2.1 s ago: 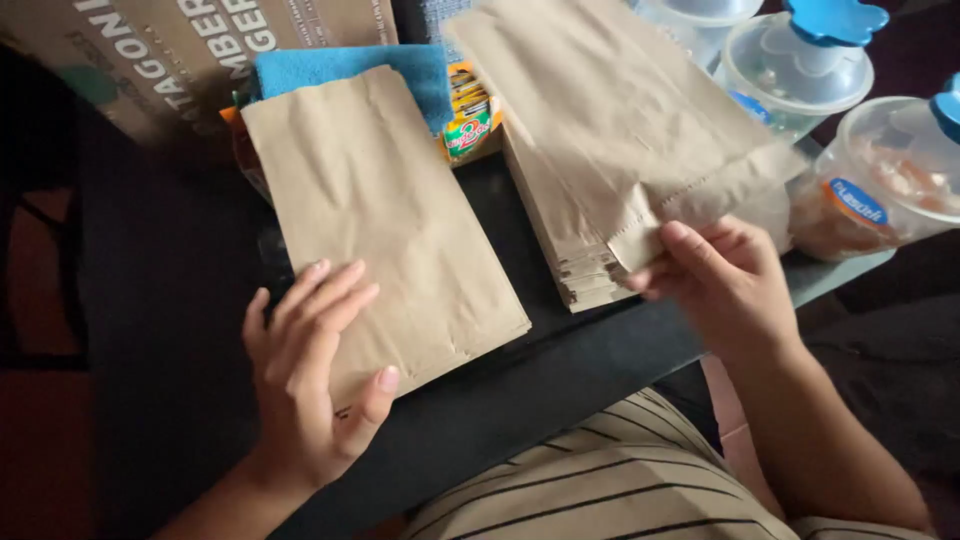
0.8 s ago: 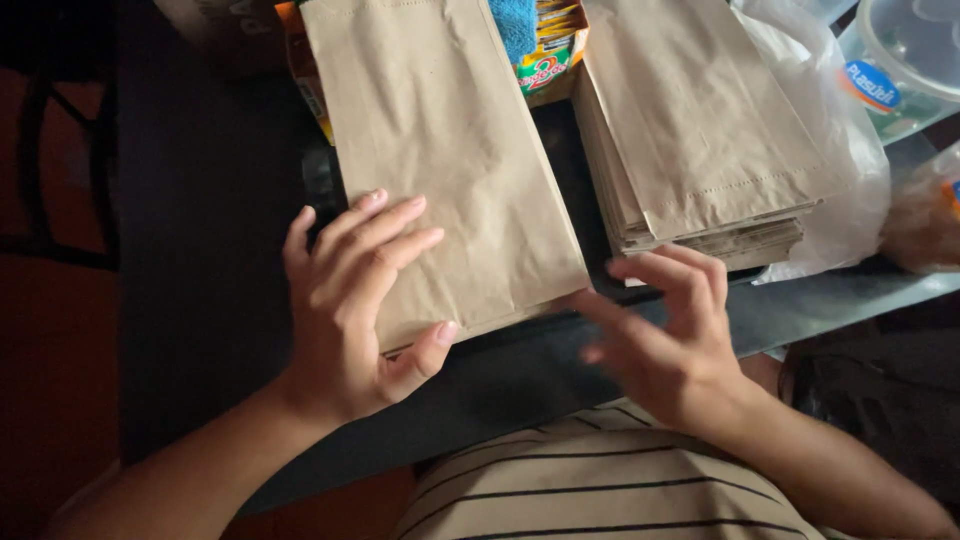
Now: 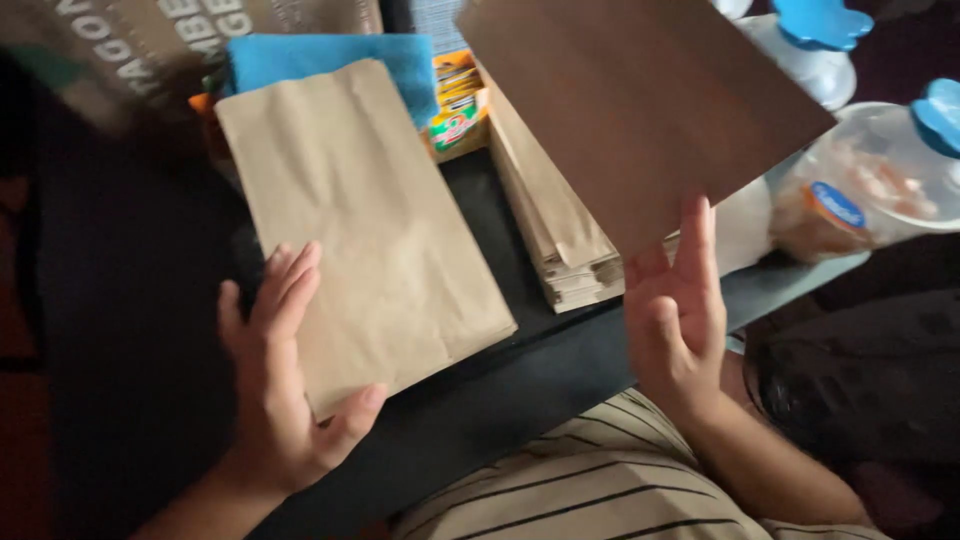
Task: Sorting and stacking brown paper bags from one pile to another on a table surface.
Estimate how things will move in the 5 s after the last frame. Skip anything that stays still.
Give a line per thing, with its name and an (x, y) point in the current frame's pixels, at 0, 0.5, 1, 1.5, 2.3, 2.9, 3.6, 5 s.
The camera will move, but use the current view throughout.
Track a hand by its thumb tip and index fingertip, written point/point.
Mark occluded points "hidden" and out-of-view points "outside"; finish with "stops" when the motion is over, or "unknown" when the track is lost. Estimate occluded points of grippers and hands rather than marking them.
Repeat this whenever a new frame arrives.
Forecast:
brown paper bag: (638, 98) (607, 147) (587, 148) (587, 148) (587, 148) hidden hidden hidden
brown paper bag: (365, 233) (365, 233) (365, 233) (358, 227) (651, 95) (607, 155) (592, 148) (592, 148)
left hand: (379, 392)/(310, 275) (378, 390)/(322, 281) (382, 386)/(341, 285) (380, 383)/(341, 284) (382, 396)/(318, 275) (383, 397)/(331, 283) (390, 396)/(337, 283) (389, 392)/(347, 286)
right hand: (652, 288)/(697, 197) (656, 311)/(629, 254) (527, 393)/(514, 328) (470, 435)/(479, 348) (689, 292)/(698, 198) (645, 304)/(604, 245) (592, 321)/(590, 261) (460, 432)/(448, 354)

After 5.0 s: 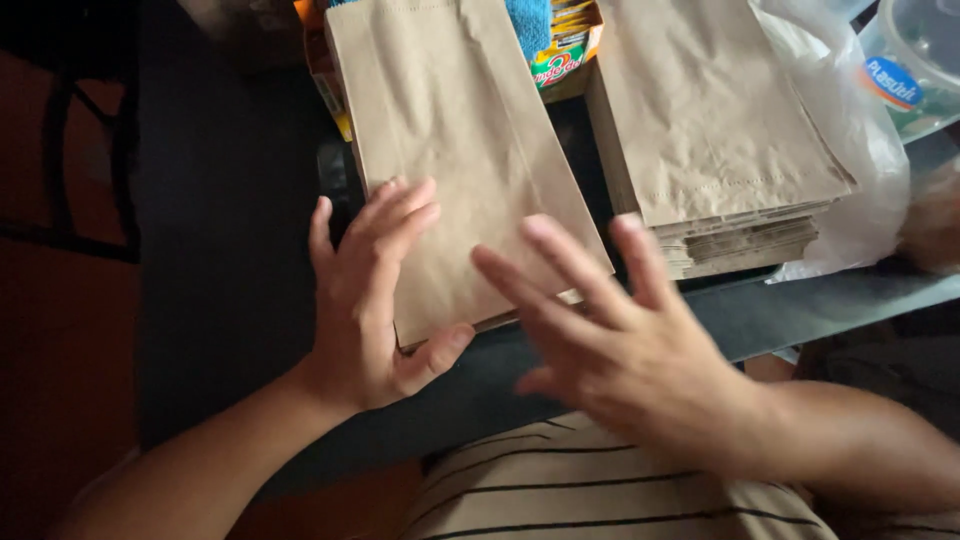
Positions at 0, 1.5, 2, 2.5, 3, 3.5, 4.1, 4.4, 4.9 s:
brown paper bag: (462, 158) (718, 110) (718, 110) (718, 110) (718, 110) hidden hidden hidden hidden
brown paper bag: hidden (466, 169) (466, 169) (460, 163) (871, 21) (747, 114) (729, 106) stops
left hand: (465, 330)/(434, 216) (466, 343)/(429, 225) (468, 341)/(431, 227) (462, 346)/(426, 219) (457, 347)/(409, 206) (458, 343)/(416, 217) (468, 341)/(434, 225) (469, 337)/(432, 223) (459, 348)/(394, 212)
right hand: (520, 384)/(522, 304) (619, 391)/(625, 297) (603, 376)/(605, 289) (526, 428)/(513, 296) (821, 318)/(865, 165) (720, 289)/(701, 209) (618, 354)/(615, 292) (603, 345)/(604, 292) (519, 419)/(530, 310)

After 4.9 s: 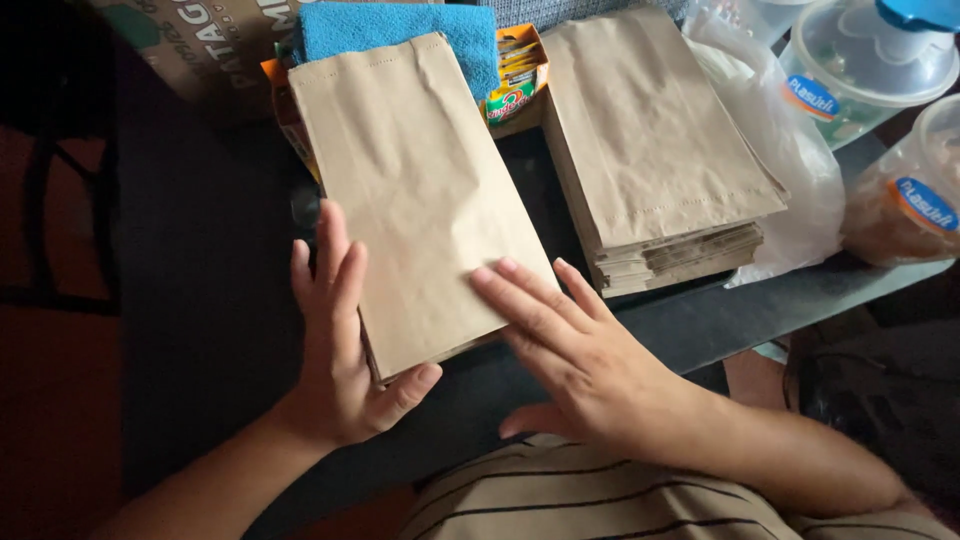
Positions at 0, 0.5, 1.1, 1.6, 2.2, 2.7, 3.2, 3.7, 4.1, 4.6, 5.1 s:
brown paper bag: (423, 202) (613, 74) (681, 129) (655, 135) (655, 135) hidden hidden hidden hidden hidden hidden
brown paper bag: hidden (429, 208) (429, 208) (429, 208) (423, 203) (589, 110) (677, 130) (671, 126) (660, 132) stops
left hand: (429, 373)/(356, 247) (421, 367)/(382, 254) (426, 365)/(391, 257) (433, 360)/(400, 253) (433, 356)/(402, 256) (430, 366)/(380, 247) (433, 361)/(393, 247) (439, 361)/(402, 252) (441, 362)/(410, 262) stops
right hand: (497, 439)/(499, 330) (605, 341)/(664, 219) (646, 289)/(646, 202) (579, 378)/(578, 297) (510, 402)/(521, 323) (580, 369)/(647, 240) (671, 281)/(689, 198) (708, 284)/(674, 218) (579, 377)/(571, 310) (573, 368)/(574, 301) (562, 368)/(566, 290)

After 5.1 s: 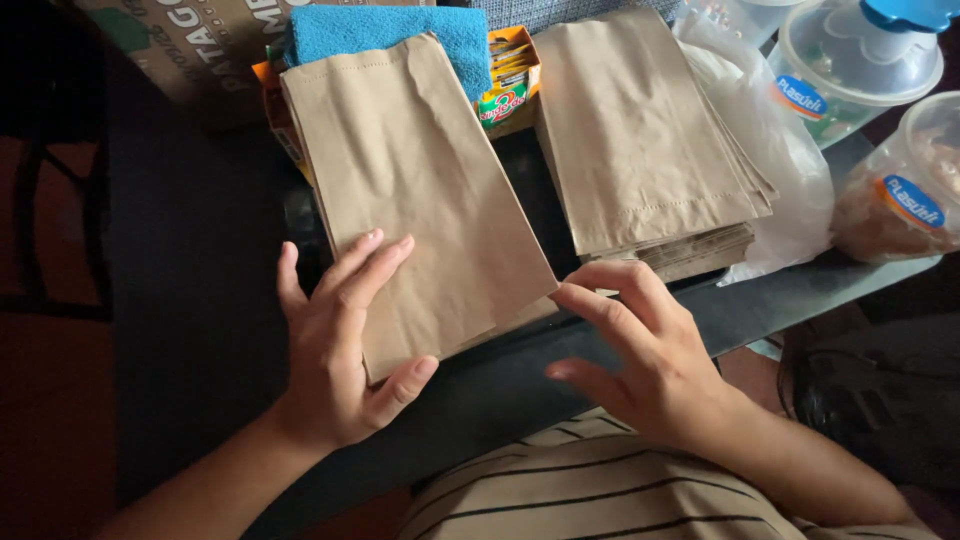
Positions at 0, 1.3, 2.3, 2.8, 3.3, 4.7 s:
brown paper bag: (417, 202) (740, 68) (656, 136) (656, 136) (656, 136) hidden
brown paper bag: hidden (426, 205) (426, 205) (420, 202) (422, 207) (654, 137)
left hand: (429, 363)/(397, 265) (422, 363)/(409, 274) (433, 363)/(427, 275) (434, 362)/(428, 273) (435, 358)/(411, 267) (439, 360)/(402, 256)
right hand: (554, 371)/(558, 292) (672, 315)/(753, 216) (584, 386)/(575, 299) (556, 410)/(552, 286) (502, 437)/(461, 326) (624, 390)/(612, 296)

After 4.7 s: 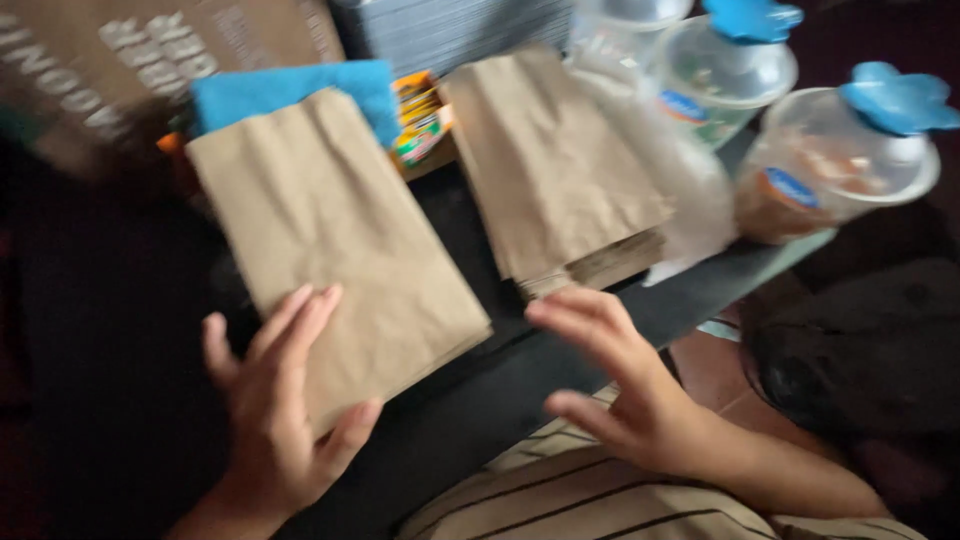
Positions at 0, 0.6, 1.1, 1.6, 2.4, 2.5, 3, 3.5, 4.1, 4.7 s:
brown paper bag: (338, 255) (334, 252) (319, 257) (307, 260) (584, 140) (578, 142) (527, 167) stops
brown paper bag: hidden hidden hidden hidden (336, 252) (336, 252) (336, 252) (336, 252) (326, 257) (619, 78)
left hand: (370, 406)/(319, 307) (375, 404)/(326, 308) (355, 398)/(354, 332) (363, 397)/(315, 317) (358, 398)/(316, 310) (358, 398)/(322, 312) (367, 398)/(337, 307) (368, 389)/(337, 306) (369, 404)/(313, 305) (367, 409)/(298, 300)
right hand: (552, 405)/(530, 315) (477, 425)/(470, 344) (444, 429)/(407, 370) (399, 374)/(386, 363) (628, 226)/(623, 243) (627, 226)/(620, 244) (624, 236)/(605, 288) (507, 349)/(487, 329) (444, 481)/(406, 353) (610, 290)/(669, 210)

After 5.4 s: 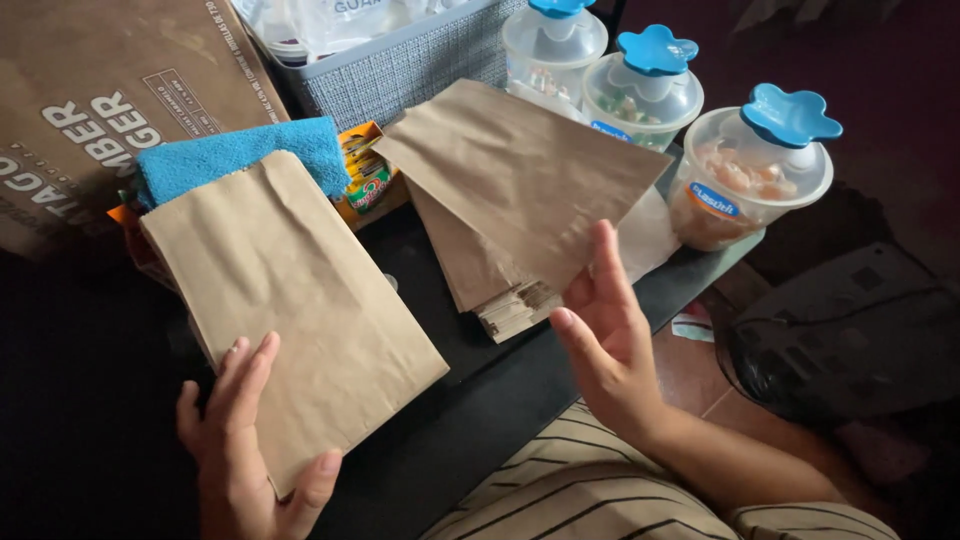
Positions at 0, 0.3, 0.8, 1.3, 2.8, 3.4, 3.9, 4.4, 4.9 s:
brown paper bag: (525, 180) (540, 176) (493, 198) (492, 191) (469, 207) (469, 207) (469, 207) (469, 207) hidden
brown paper bag: (293, 312) (293, 312) (293, 312) (293, 312) (293, 312) (293, 312) (293, 312) (290, 304) (412, 213)
left hand: (332, 455)/(261, 357) (333, 458)/(261, 359) (336, 460)/(264, 361) (333, 465)/(273, 376) (334, 452)/(289, 366) (335, 451)/(290, 365) (337, 450)/(287, 366) (327, 458)/(289, 362) (326, 470)/(255, 375)
right hand: (558, 313)/(604, 223) (565, 307)/(628, 224) (538, 327)/(517, 272) (478, 354)/(464, 313) (466, 383)/(449, 376) (465, 376)/(446, 372) (467, 377)/(448, 373) (418, 486)/(421, 395) (489, 422)/(489, 292)

